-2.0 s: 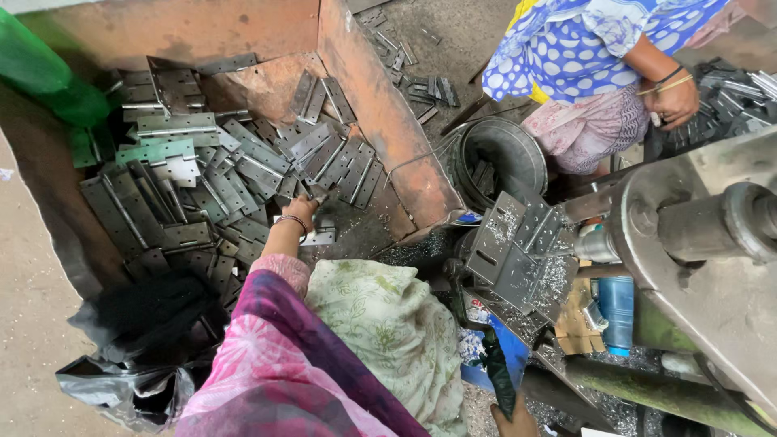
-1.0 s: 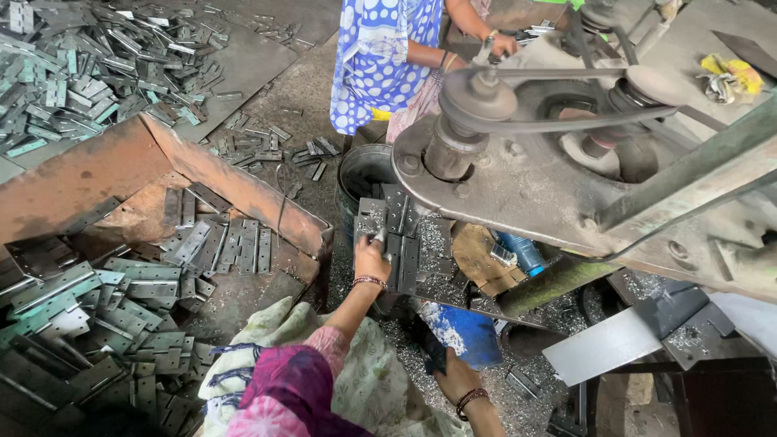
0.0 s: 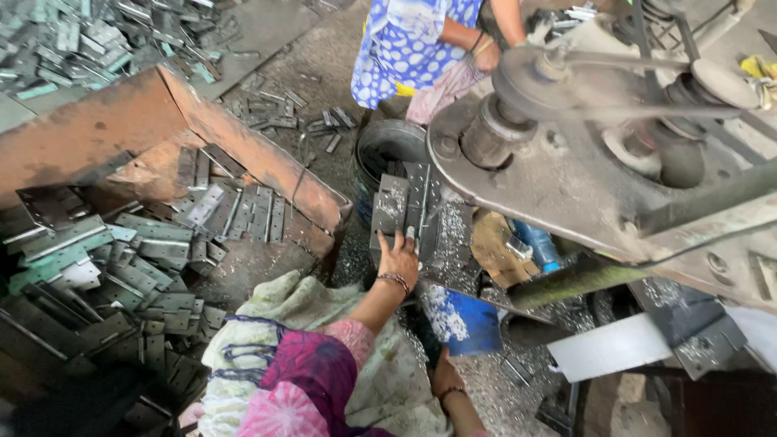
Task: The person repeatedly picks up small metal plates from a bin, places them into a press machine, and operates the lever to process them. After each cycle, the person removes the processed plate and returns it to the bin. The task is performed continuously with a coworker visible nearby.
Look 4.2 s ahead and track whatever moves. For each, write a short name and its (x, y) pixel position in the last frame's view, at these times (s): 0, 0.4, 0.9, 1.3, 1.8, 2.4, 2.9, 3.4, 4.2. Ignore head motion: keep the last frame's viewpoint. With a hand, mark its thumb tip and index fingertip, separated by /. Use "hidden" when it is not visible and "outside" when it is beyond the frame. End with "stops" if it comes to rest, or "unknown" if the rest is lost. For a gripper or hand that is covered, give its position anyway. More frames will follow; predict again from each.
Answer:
black press lever: (425, 337) (431, 320) (424, 334) (417, 339) (432, 326) (428, 332) (431, 323) (436, 321) (430, 328)
steel hinge plate with holes: (420, 228) (416, 219) (421, 209) (417, 203) (419, 201) (424, 194) (415, 232) (420, 245) (417, 238)
left hand: (410, 264)/(408, 249) (407, 249)/(402, 241) (411, 251)/(410, 234) (411, 241)/(405, 231) (408, 239)/(406, 228) (409, 229)/(406, 218) (406, 275)/(406, 260) (416, 261)/(415, 253) (407, 259)/(402, 236)
right hand: (424, 363)/(443, 343) (442, 353)/(458, 342) (429, 362)/(447, 342) (424, 368)/(440, 349) (442, 358)/(456, 342) (434, 364)/(448, 349) (441, 358)/(454, 342) (445, 327)/(457, 313) (428, 278)/(428, 262)

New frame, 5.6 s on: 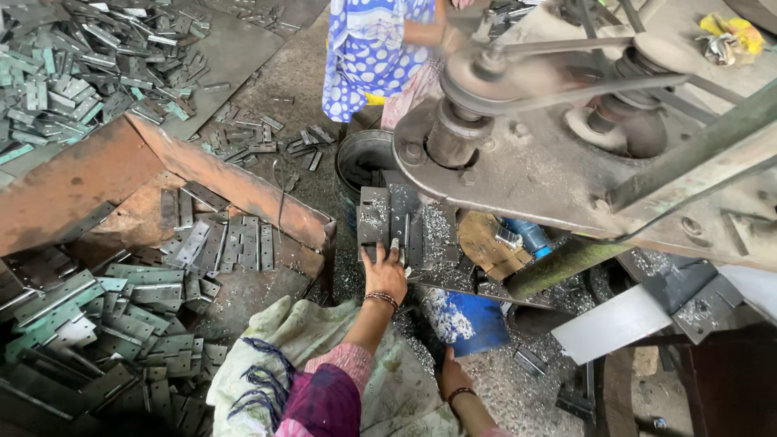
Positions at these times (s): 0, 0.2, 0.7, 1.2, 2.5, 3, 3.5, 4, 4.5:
black press lever: (427, 337) (428, 334) (432, 341) (429, 338) (445, 343) (443, 342) (441, 342) (439, 341) (426, 329)
steel hinge plate with holes: (407, 232) (404, 231) (410, 225) (405, 215) (405, 208) stops
steel hinge plate with holes: (220, 245) (220, 245) (220, 245) (220, 245) (220, 245) (220, 245) (224, 249) (291, 276) (404, 253)
left hand: (401, 272)/(396, 266) (403, 268)/(397, 262) (401, 263)/(397, 256) (403, 255)/(398, 248) (273, 244)/(271, 237) (225, 258)/(215, 249) (239, 271)/(230, 262) (282, 284)/(275, 259) (392, 277)/(388, 260)
right hand: (438, 365)/(450, 345) (436, 366)/(450, 342) (440, 367)/(456, 341) (442, 370)/(452, 339) (451, 371)/(462, 334) unknown

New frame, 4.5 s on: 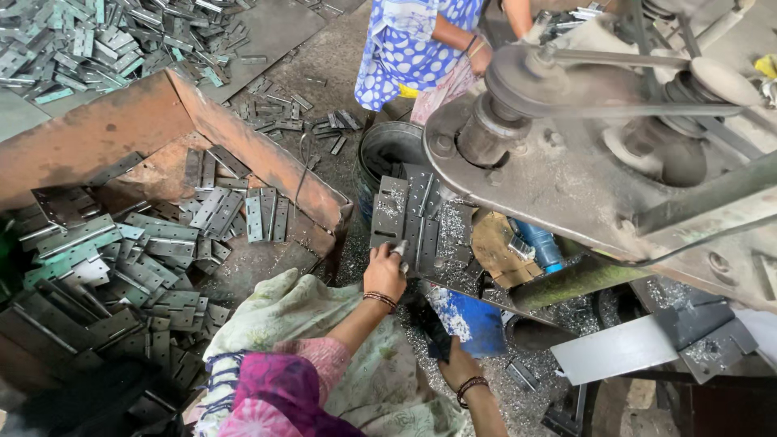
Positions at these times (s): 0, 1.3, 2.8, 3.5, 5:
steel hinge plate with holes: (419, 244) (417, 231) (421, 204) (420, 191) (420, 245)
left hand: (401, 268)/(400, 251) (415, 266)/(413, 254) (416, 240)/(414, 230) (411, 232)/(411, 219) (410, 269)/(411, 255)
right hand: (443, 362)/(456, 341) (435, 364)/(453, 338) (434, 367)/(452, 345) (427, 364)/(445, 340) (445, 341)/(461, 337)

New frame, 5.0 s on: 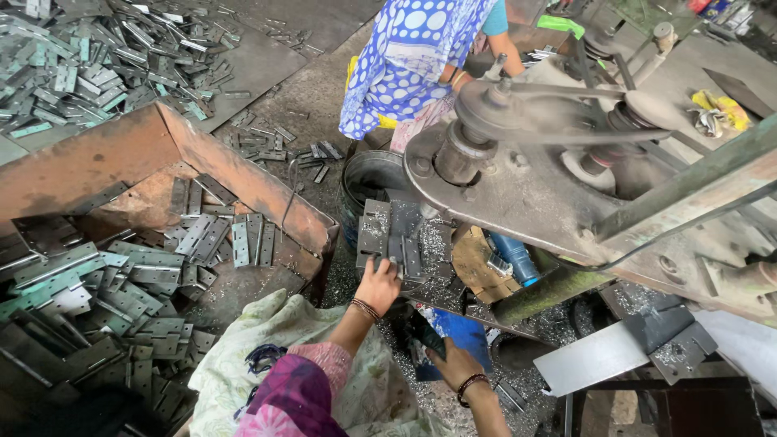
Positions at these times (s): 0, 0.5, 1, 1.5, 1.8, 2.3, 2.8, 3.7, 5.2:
black press lever: (424, 331) (427, 343) (427, 343) (407, 351) (407, 352) (410, 348) (411, 349) (410, 353) (437, 352)
steel hinge plate with holes: (404, 257) (432, 264) (401, 253) (399, 245) (397, 248) (401, 235) (404, 223) (403, 210) (402, 214)
left hand: (394, 283)/(396, 269) (403, 266)/(406, 260) (395, 293)/(394, 271) (396, 276)/(393, 263) (394, 276)/(390, 265) (393, 273)/(389, 264) (398, 264)/(393, 259) (395, 252)/(394, 238) (244, 276)/(230, 270)
right hand: (430, 353)/(446, 349) (453, 285)/(456, 280) (408, 296)/(407, 275) (414, 379)/(430, 363) (415, 375)/(430, 358) (416, 381)/(433, 358) (419, 383)/(432, 363) (415, 383)/(433, 360) (440, 382)/(457, 355)

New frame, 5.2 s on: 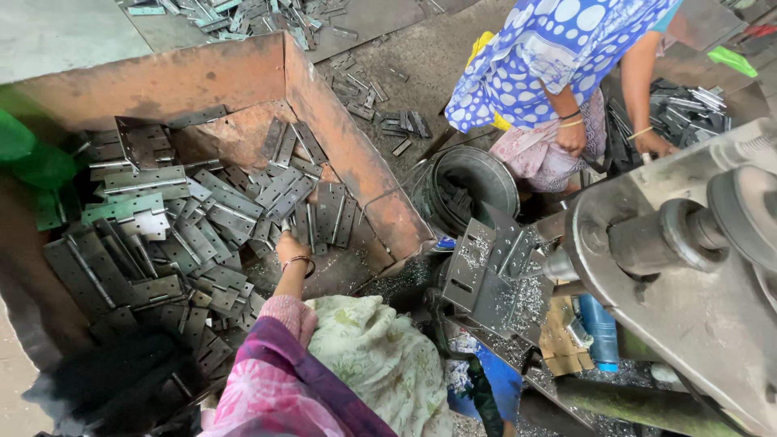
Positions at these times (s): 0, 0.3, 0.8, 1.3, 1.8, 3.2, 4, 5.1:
black press lever: (482, 395) (472, 391) (470, 376) (474, 376) (449, 376) (452, 376) (448, 368) (457, 379)
steel hinge plate with holes: (295, 229) (290, 228) (462, 286) (482, 284) (484, 275) (491, 256) (493, 243) (500, 238)
left hand: (303, 243)/(291, 232) (296, 244)/(281, 231) (442, 298)/(442, 273) (465, 314)/(470, 293) (466, 303)/(469, 282) (472, 301)/(467, 286) (471, 283)/(470, 266) (476, 274)/(473, 259)
right hand: (476, 426)/(500, 403) (469, 424)/(491, 400) (469, 415)/(485, 400) (471, 412)/(490, 399) (442, 405)/(461, 393) (449, 408)/(471, 389) (448, 403)/(472, 387) (454, 415)/(477, 393)

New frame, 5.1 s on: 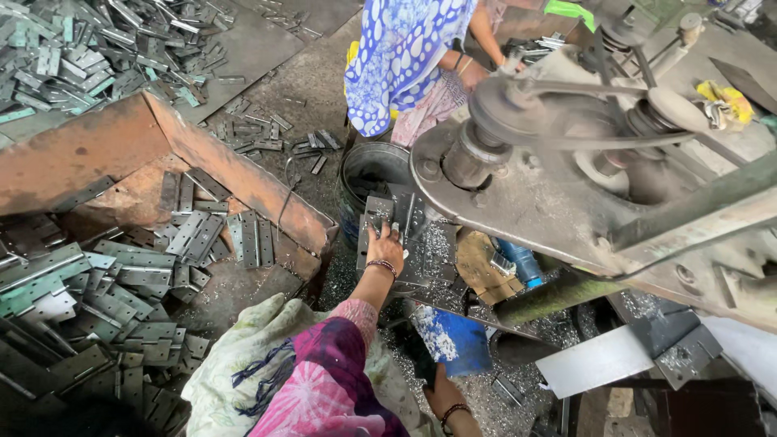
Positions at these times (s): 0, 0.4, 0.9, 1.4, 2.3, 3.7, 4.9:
steel hinge plate with holes: (408, 212) (399, 256) (402, 274) (439, 262) (401, 252) (402, 227) (409, 223)
left hand: (397, 251)/(393, 239) (386, 300)/(387, 284) (396, 289)/(396, 282) (399, 262)/(397, 248) (399, 283)/(392, 270) (395, 270)/(392, 254) (319, 232)/(311, 213)
right hand: (423, 386)/(440, 359) (424, 377)/(436, 360) (429, 353)/(443, 336) (455, 289)/(464, 284) (420, 393)/(438, 366) (418, 389)/(433, 370) (433, 392)/(448, 363)

